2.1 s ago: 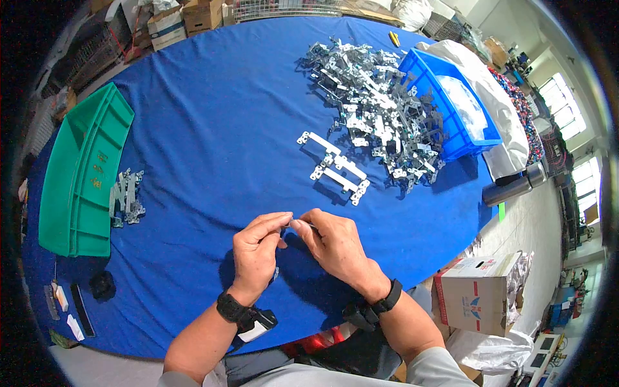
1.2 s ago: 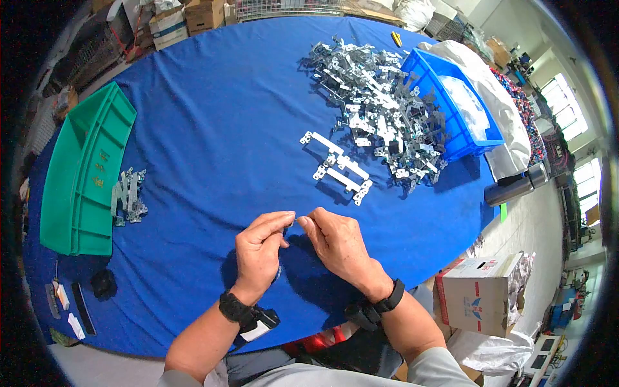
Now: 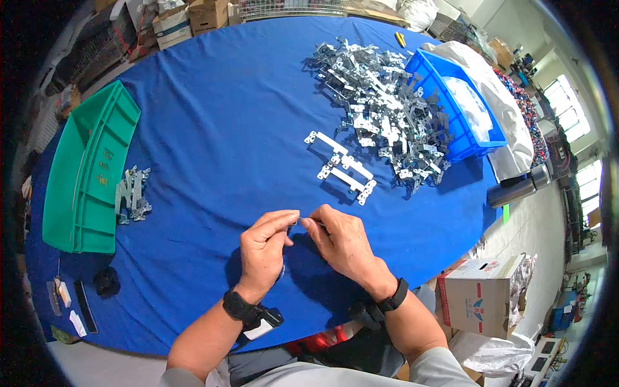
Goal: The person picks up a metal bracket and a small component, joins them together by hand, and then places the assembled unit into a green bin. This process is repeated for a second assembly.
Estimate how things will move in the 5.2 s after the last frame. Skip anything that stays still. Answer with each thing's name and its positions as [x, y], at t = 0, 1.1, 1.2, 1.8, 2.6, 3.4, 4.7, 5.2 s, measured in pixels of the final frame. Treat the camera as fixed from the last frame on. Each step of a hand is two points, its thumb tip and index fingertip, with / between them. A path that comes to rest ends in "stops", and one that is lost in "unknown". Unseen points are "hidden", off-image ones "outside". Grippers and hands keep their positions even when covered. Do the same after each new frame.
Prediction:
silver metal bracket: [286, 245] [285, 214] [285, 213] [282, 240] stops
thin metal pin: [310, 220] [317, 208] [315, 207] [310, 214] [308, 217] [309, 217] [301, 215] [310, 218]
left hand: [284, 229]/[297, 215] [243, 208]/[274, 193] [246, 210]/[269, 189] [281, 215]/[283, 203] [289, 220]/[291, 209] stops
right hand: [305, 224]/[316, 221] [312, 215]/[312, 211] [314, 211]/[315, 210] [309, 221]/[310, 216] [309, 222]/[312, 217] [307, 220]/[313, 216] stops

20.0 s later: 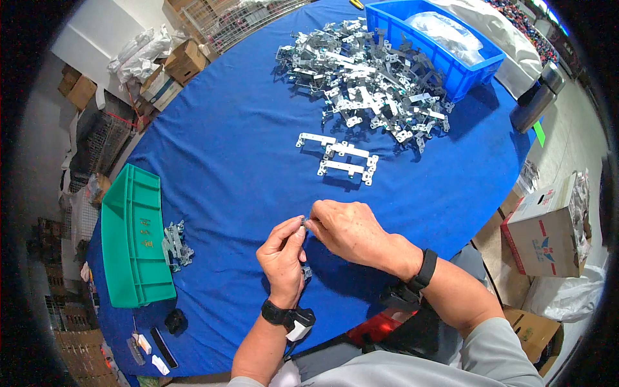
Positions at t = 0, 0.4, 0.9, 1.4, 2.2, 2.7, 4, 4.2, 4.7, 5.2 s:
silver metal bracket: [353, 151] [353, 151] [353, 151] [353, 151] [353, 151] [352, 151] [312, 214] [312, 214] [315, 212] [316, 224]
left hand: [299, 229]/[298, 218] [300, 230]/[299, 218] [299, 229]/[298, 218] [299, 229]/[296, 218] [297, 229]/[296, 217] [300, 229]/[298, 219] [192, 221]/[196, 215] [188, 226]/[190, 219] [227, 223]/[221, 206] [332, 237]/[314, 192]
right hand: [310, 224]/[324, 220] [312, 225]/[324, 218] [311, 225]/[323, 219] [311, 224]/[324, 221] [312, 225]/[325, 220] [353, 184]/[352, 180] [327, 213]/[335, 206] [327, 213]/[336, 206] [326, 212]/[335, 206] [323, 220]/[332, 217]

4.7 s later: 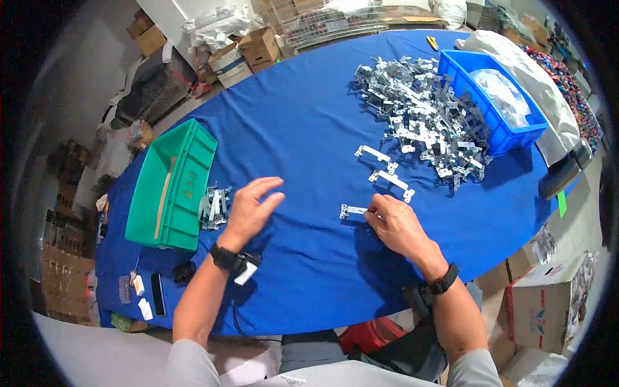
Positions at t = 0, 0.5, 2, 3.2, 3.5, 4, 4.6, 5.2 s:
silver metal bracket: [359, 211] [358, 220] [335, 238] stops
thin metal pin: hidden hidden [362, 209] [358, 219] [352, 216] stops
left hand: [280, 197]/[279, 181] [365, 236]/[364, 193] [340, 220]/[343, 210] [339, 225]/[339, 215] stops
right hand: [368, 214]/[375, 212] [365, 218]/[371, 219] [360, 211]/[365, 209] [356, 221]/[362, 217] [354, 220]/[362, 218] stops

